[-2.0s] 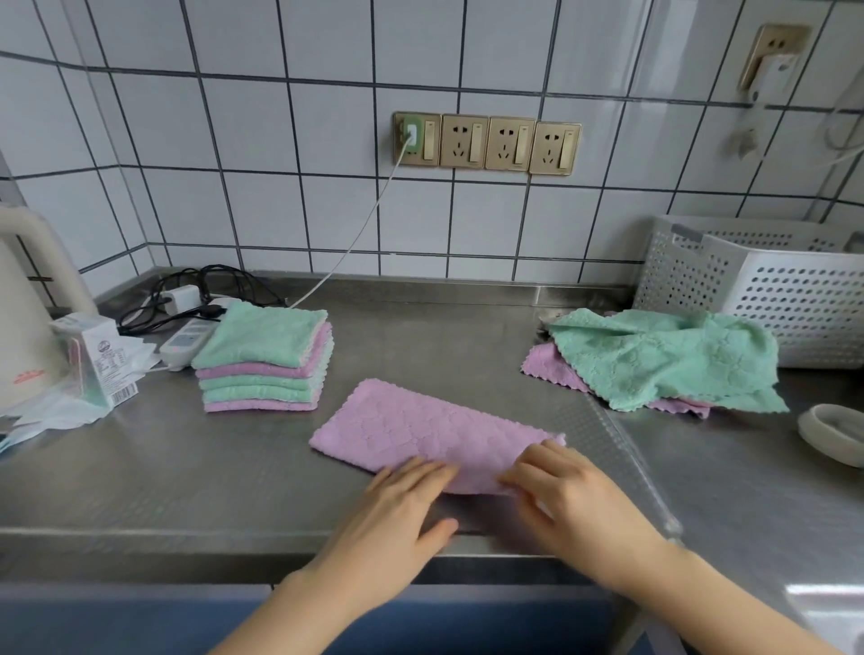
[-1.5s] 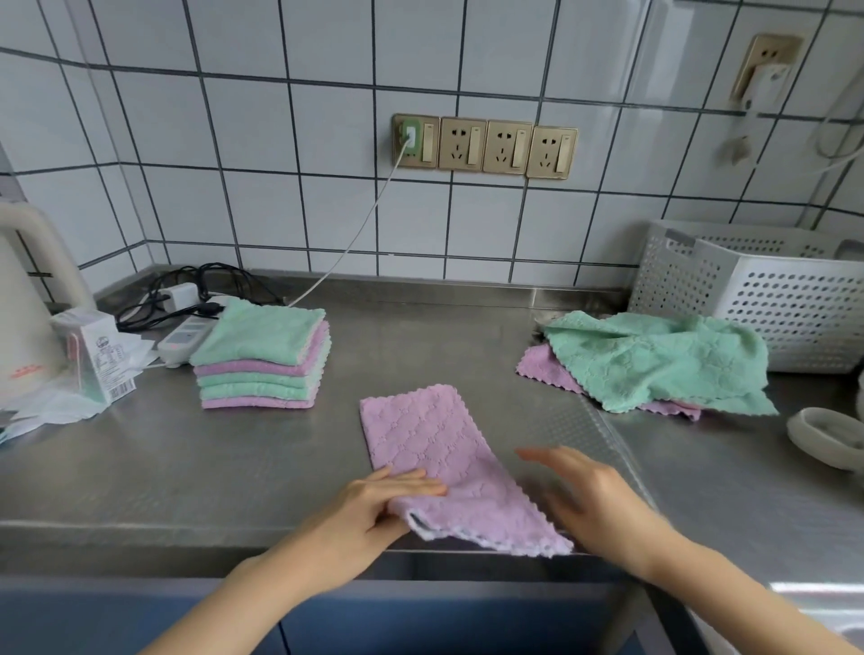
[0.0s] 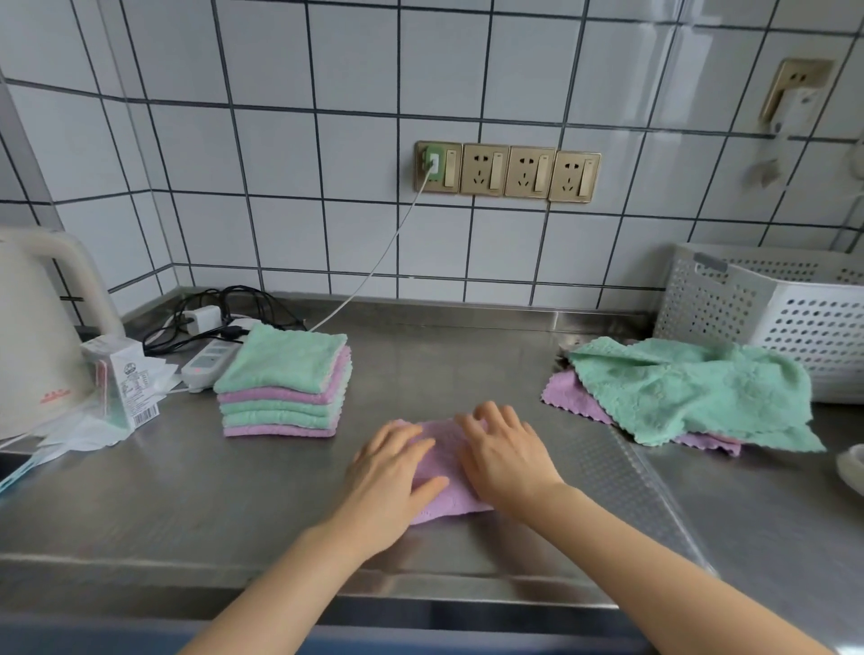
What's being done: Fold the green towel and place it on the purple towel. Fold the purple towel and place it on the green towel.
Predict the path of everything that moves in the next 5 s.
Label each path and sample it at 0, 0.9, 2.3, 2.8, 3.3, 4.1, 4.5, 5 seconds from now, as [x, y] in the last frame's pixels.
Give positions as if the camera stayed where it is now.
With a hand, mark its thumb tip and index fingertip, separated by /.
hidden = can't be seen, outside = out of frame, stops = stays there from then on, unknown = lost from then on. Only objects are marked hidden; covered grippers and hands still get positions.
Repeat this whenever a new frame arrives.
purple towel: [443, 470] [425, 434] [291, 354] stops
green towel with pink back: [689, 389] [689, 389] [689, 389] [689, 389] [672, 401] [614, 371] [542, 467] [473, 335]
left hand: [456, 477]/[432, 438] [389, 435]/[370, 388] [257, 337]/[268, 319] [548, 400]/[557, 390] [604, 357]/[598, 328] [554, 277]/[558, 262] [426, 390]/[426, 394] [366, 352]/[395, 334]
right hand: [470, 451]/[469, 437] [460, 429]/[470, 462] [394, 397]/[390, 393] [670, 422]/[661, 414] [658, 350]/[642, 334] [704, 294]/[716, 314] [639, 376]/[647, 389] [568, 364]/[541, 348]

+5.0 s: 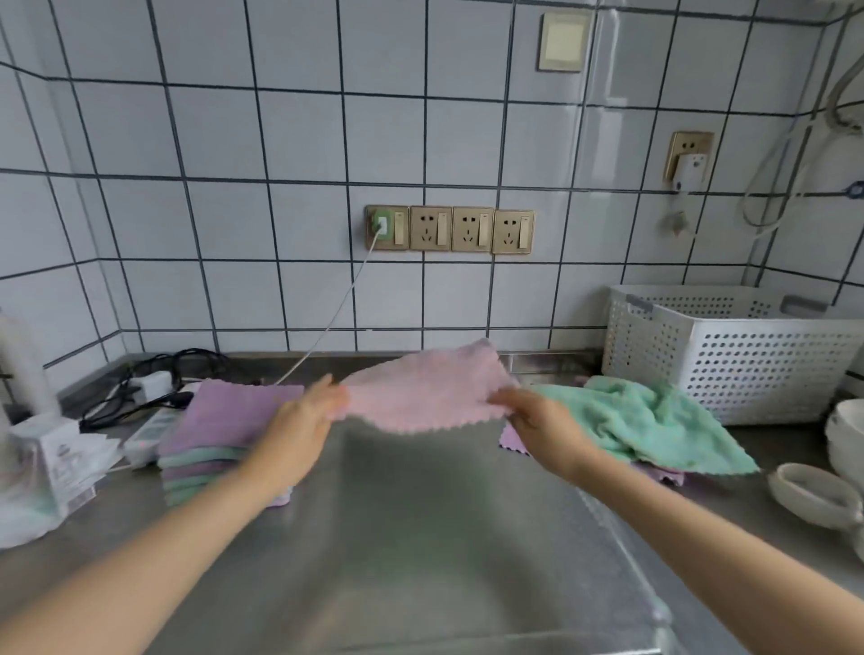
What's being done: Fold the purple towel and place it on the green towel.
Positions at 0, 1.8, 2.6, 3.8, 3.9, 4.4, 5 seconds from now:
green towel with pink back: [423, 389] [417, 550] [408, 516] [418, 541] [417, 548] [421, 521] [423, 519]
left hand: [317, 414]/[346, 394] [317, 460]/[334, 440] [401, 607]/[414, 541] [269, 597]/[282, 596] [278, 543]/[287, 552] [308, 482]/[308, 500] [318, 480]/[305, 484]
right hand: [512, 412]/[487, 398] [494, 445]/[501, 447] [463, 592]/[463, 575] [571, 569]/[569, 582] [553, 524]/[556, 537] [513, 465]/[523, 492] [522, 471]/[524, 485]

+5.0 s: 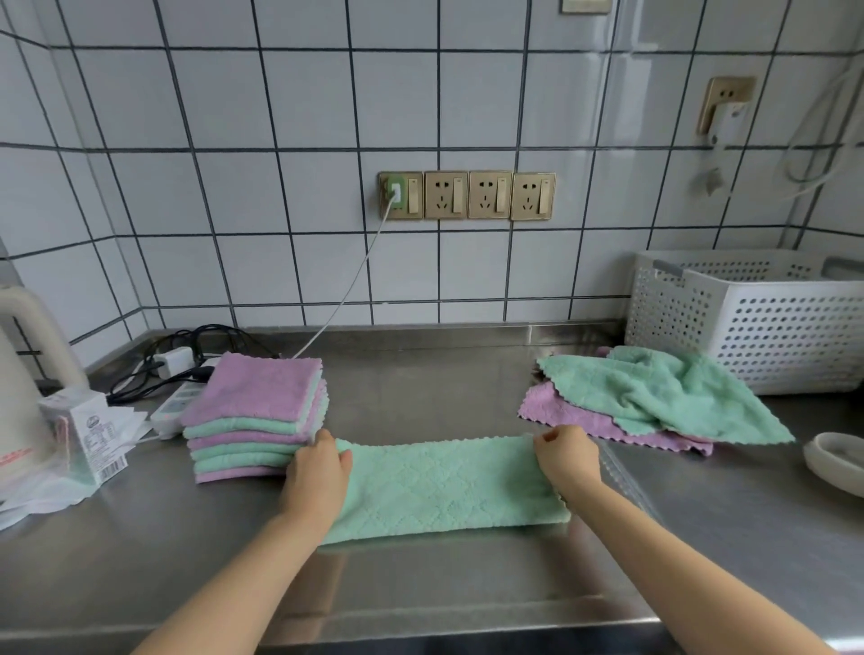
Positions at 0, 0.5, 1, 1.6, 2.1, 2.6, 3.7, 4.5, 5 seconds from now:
green towel with pink back: [445, 486] [438, 486] [435, 489] [454, 538] [430, 561] [409, 524] [403, 516] [259, 376] [255, 385]
left hand: [340, 448]/[328, 453] [414, 569]/[410, 496] [485, 563]/[483, 504] [450, 576]/[487, 560] [404, 595]/[423, 573] [363, 545]/[371, 541] [359, 512]/[322, 460] [212, 384]/[209, 365] [206, 392]/[204, 379]
right hand: [545, 440]/[547, 453] [530, 531]/[507, 517] [526, 557]/[520, 562] [514, 544]/[496, 543] [464, 600]/[440, 574] [444, 485]/[465, 504] [433, 477]/[446, 420] [297, 371]/[306, 342] [293, 385]/[288, 369]

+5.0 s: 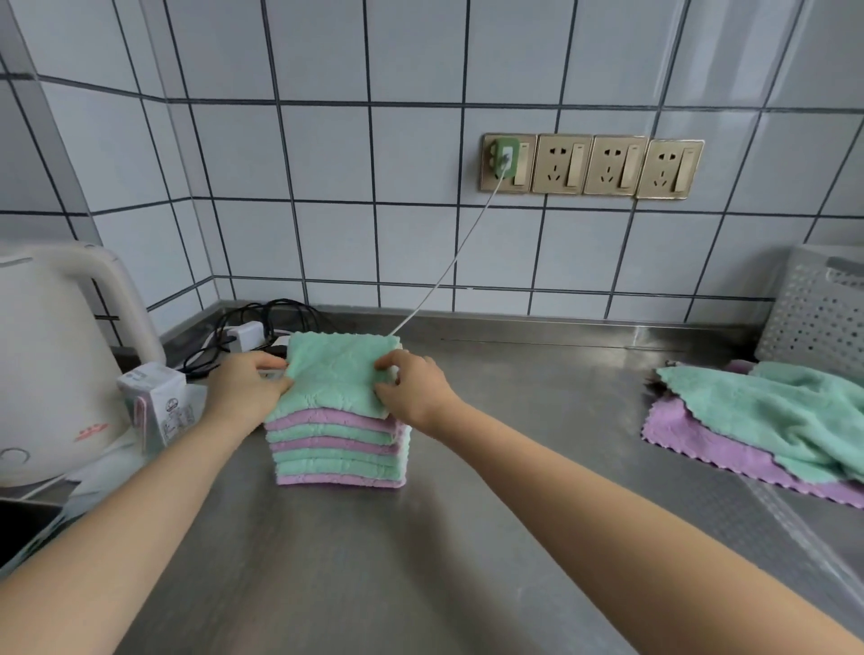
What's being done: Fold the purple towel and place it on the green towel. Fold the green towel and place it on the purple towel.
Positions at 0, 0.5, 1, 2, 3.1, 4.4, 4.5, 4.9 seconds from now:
green towel with pink back: [783, 416] [783, 416] [773, 424] [559, 492] [575, 462] [527, 491] [531, 485] [537, 526]
left hand: [290, 379]/[287, 364] [512, 372]/[521, 357] [757, 462]/[749, 433] [677, 443]/[732, 326] [570, 328]/[532, 348] [576, 648]/[609, 605] [511, 615]/[569, 586] outside
right hand: [389, 382]/[379, 360] [657, 439]/[642, 435] outside outside outside [682, 644]/[649, 620] [725, 631]/[670, 596] outside

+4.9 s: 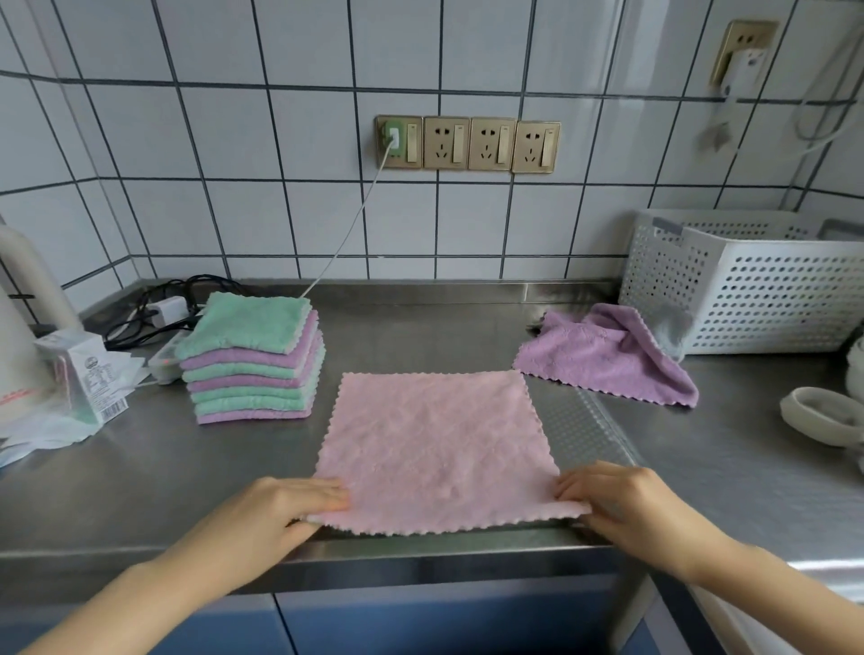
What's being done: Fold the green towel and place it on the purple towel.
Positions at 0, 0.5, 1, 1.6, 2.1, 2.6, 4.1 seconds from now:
green towel with pink back: [439, 450] [434, 446] [432, 445] [428, 446] [428, 447] [471, 462] [429, 445]
left hand: [311, 539]/[354, 516] [337, 418]/[308, 432] [339, 415]/[325, 419] [431, 514]/[432, 452] [409, 516]/[393, 462] [483, 492]/[497, 490] [379, 429]/[374, 449]
right hand: [579, 516]/[562, 510] [534, 403]/[541, 419] [522, 405]/[527, 416] [500, 493]/[480, 478] [544, 478]/[542, 475] [533, 458]/[515, 463] [480, 415]/[478, 411]

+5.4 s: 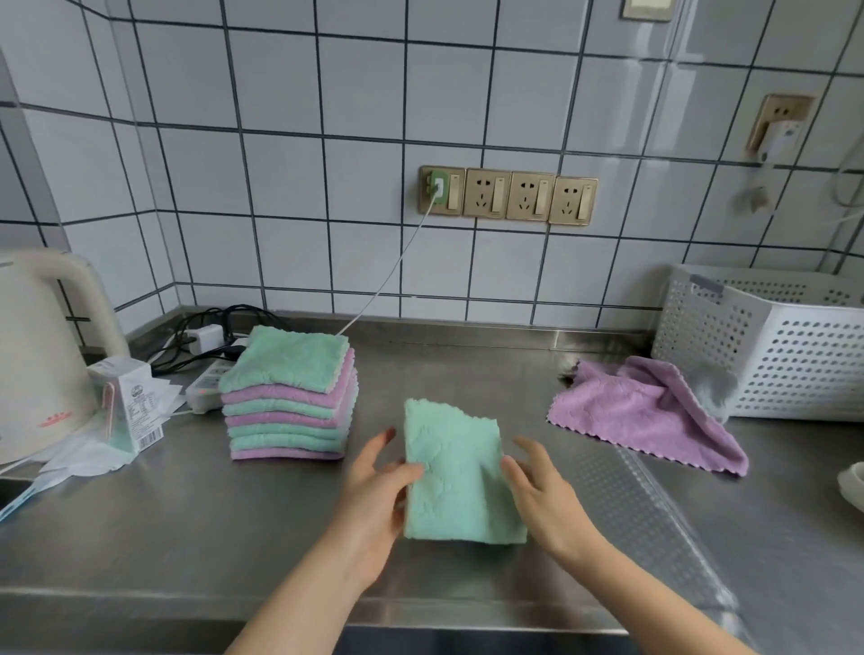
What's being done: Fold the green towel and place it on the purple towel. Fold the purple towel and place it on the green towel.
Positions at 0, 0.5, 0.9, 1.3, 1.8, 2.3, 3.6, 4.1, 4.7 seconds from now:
green towel with pink back: [459, 473] [289, 295] [282, 349] [290, 348] [292, 350] [303, 345] stops
purple towel with grey back: [645, 416] [645, 416] [645, 416] [645, 416] [645, 416] [645, 416] [602, 362] [496, 378] [462, 452]
left hand: [422, 472]/[400, 429] [257, 288]/[258, 273] [257, 353]/[256, 337] [260, 342]/[250, 322] [266, 344]/[256, 323] [294, 338]/[311, 330] [570, 389]/[561, 401] [444, 311]/[454, 294] [390, 315]/[386, 338]
right hand: [502, 457]/[504, 436] [325, 303]/[325, 305] [323, 356]/[320, 348] [335, 353]/[328, 343] [325, 356]/[330, 340] [402, 384]/[403, 367] [698, 296]/[705, 289] [694, 309]/[690, 268] [645, 313]/[633, 343]

